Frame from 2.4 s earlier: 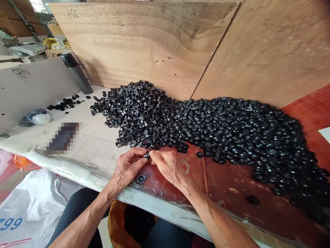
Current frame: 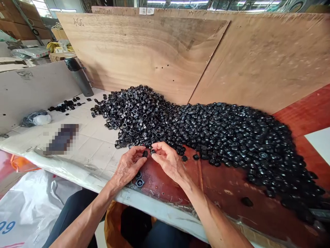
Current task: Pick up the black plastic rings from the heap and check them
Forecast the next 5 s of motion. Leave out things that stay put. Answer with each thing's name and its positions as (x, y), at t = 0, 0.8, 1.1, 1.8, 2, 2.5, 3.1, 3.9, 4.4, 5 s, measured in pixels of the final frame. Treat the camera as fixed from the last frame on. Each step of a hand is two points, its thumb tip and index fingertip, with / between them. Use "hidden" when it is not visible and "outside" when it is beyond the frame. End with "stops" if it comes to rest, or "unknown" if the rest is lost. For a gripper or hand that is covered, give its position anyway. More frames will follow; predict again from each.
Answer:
left hand: (146, 158)/(145, 150) (147, 159)/(146, 152) (145, 156)/(144, 151) (146, 156)/(141, 160) (146, 157)/(143, 151) (148, 159)/(146, 153) (149, 158)/(147, 153) (151, 159)/(150, 155) (148, 158)/(146, 153) (149, 158)/(147, 154)
right hand: (154, 155)/(151, 149) (150, 155)/(150, 151) (150, 156)/(150, 154) (149, 157)/(150, 156) (149, 157)/(150, 155) (150, 156)/(149, 156) (151, 155)/(149, 156) (152, 154)/(150, 160) (150, 157)/(147, 156) (151, 158)/(148, 158)

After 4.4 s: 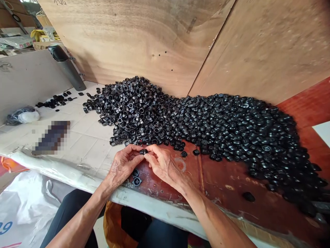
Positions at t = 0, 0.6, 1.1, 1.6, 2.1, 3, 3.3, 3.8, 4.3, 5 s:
right hand: (147, 155)/(144, 154) (148, 156)/(144, 155) (148, 155)/(144, 156) (149, 157)/(144, 156) (147, 159)/(143, 156) (148, 161)/(146, 160) (147, 161)/(144, 158) (148, 161)/(145, 159) (148, 160)/(144, 158) (148, 154)/(146, 153)

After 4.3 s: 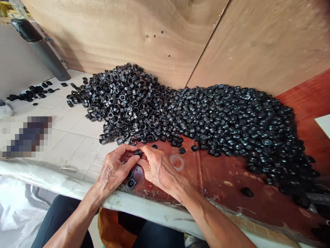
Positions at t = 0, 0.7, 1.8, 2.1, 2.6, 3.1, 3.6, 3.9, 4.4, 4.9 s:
right hand: (143, 159)/(138, 157) (143, 153)/(140, 152) (139, 151)/(137, 152) (142, 153)/(135, 153) (139, 148)/(138, 155) (141, 150)/(138, 154) (141, 150)/(142, 155) (141, 151)/(141, 156) (139, 153)/(138, 153) (137, 152)/(137, 154)

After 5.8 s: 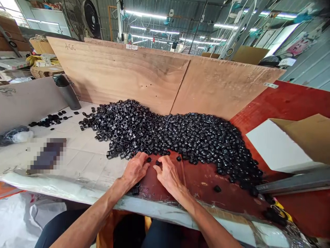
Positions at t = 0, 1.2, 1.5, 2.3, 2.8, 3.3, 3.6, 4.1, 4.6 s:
small black plastic cap: (158, 163) (145, 159) (145, 159) (145, 159) hidden hidden hidden hidden hidden
left hand: (145, 164)/(146, 161) (135, 164)/(136, 159) (138, 166)/(138, 160) (141, 163)/(140, 159) stops
right hand: (158, 166)/(158, 163) (146, 163)/(143, 157) (145, 163)/(142, 159) (147, 162)/(142, 157) (145, 161)/(142, 161) (146, 158)/(144, 156) (147, 159)/(146, 167) (147, 160)/(146, 166) (145, 163)/(144, 164)

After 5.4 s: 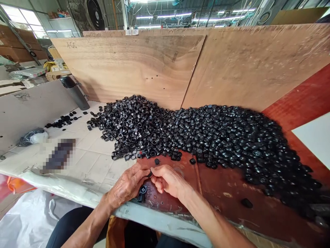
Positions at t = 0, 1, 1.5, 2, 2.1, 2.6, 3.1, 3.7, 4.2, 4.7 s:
black plastic ring: (150, 174) (158, 191) stops
small black plastic cap: (157, 162) (154, 166) (148, 162) hidden hidden hidden hidden hidden hidden hidden
left hand: (144, 178)/(152, 175) (142, 169)/(145, 161) (144, 166)/(145, 161) (146, 168)/(147, 163) (146, 168)/(147, 164) (147, 169)/(148, 165) (146, 167)/(146, 163) (145, 167)/(146, 163) (146, 169)/(148, 164) (144, 169)/(150, 167)
right hand: (147, 168)/(151, 178) (155, 168)/(151, 165) (150, 165)/(150, 161) (149, 164)/(149, 166) (149, 164)/(149, 167) (150, 161)/(149, 166) (149, 164)/(151, 172) (150, 164)/(150, 168) (149, 163)/(149, 167) (148, 160)/(150, 170)

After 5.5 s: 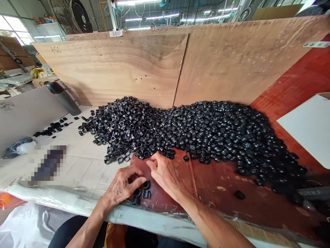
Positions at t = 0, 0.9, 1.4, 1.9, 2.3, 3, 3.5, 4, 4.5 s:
black plastic ring: (146, 185) (153, 186) stops
left hand: (142, 174)/(143, 176) (141, 163)/(139, 163) (142, 165)/(141, 159) (140, 163)/(140, 158) (141, 164)/(140, 159) (144, 166)/(144, 161) (142, 164)/(141, 159) (142, 165)/(141, 160) (143, 166)/(144, 162)
right hand: (151, 163)/(151, 165) (147, 161)/(144, 156) (145, 163)/(142, 159) (148, 161)/(146, 158) (146, 162)/(145, 158) (145, 159)/(145, 164) (145, 160)/(150, 172) (144, 162)/(146, 167) (144, 163)/(145, 163)

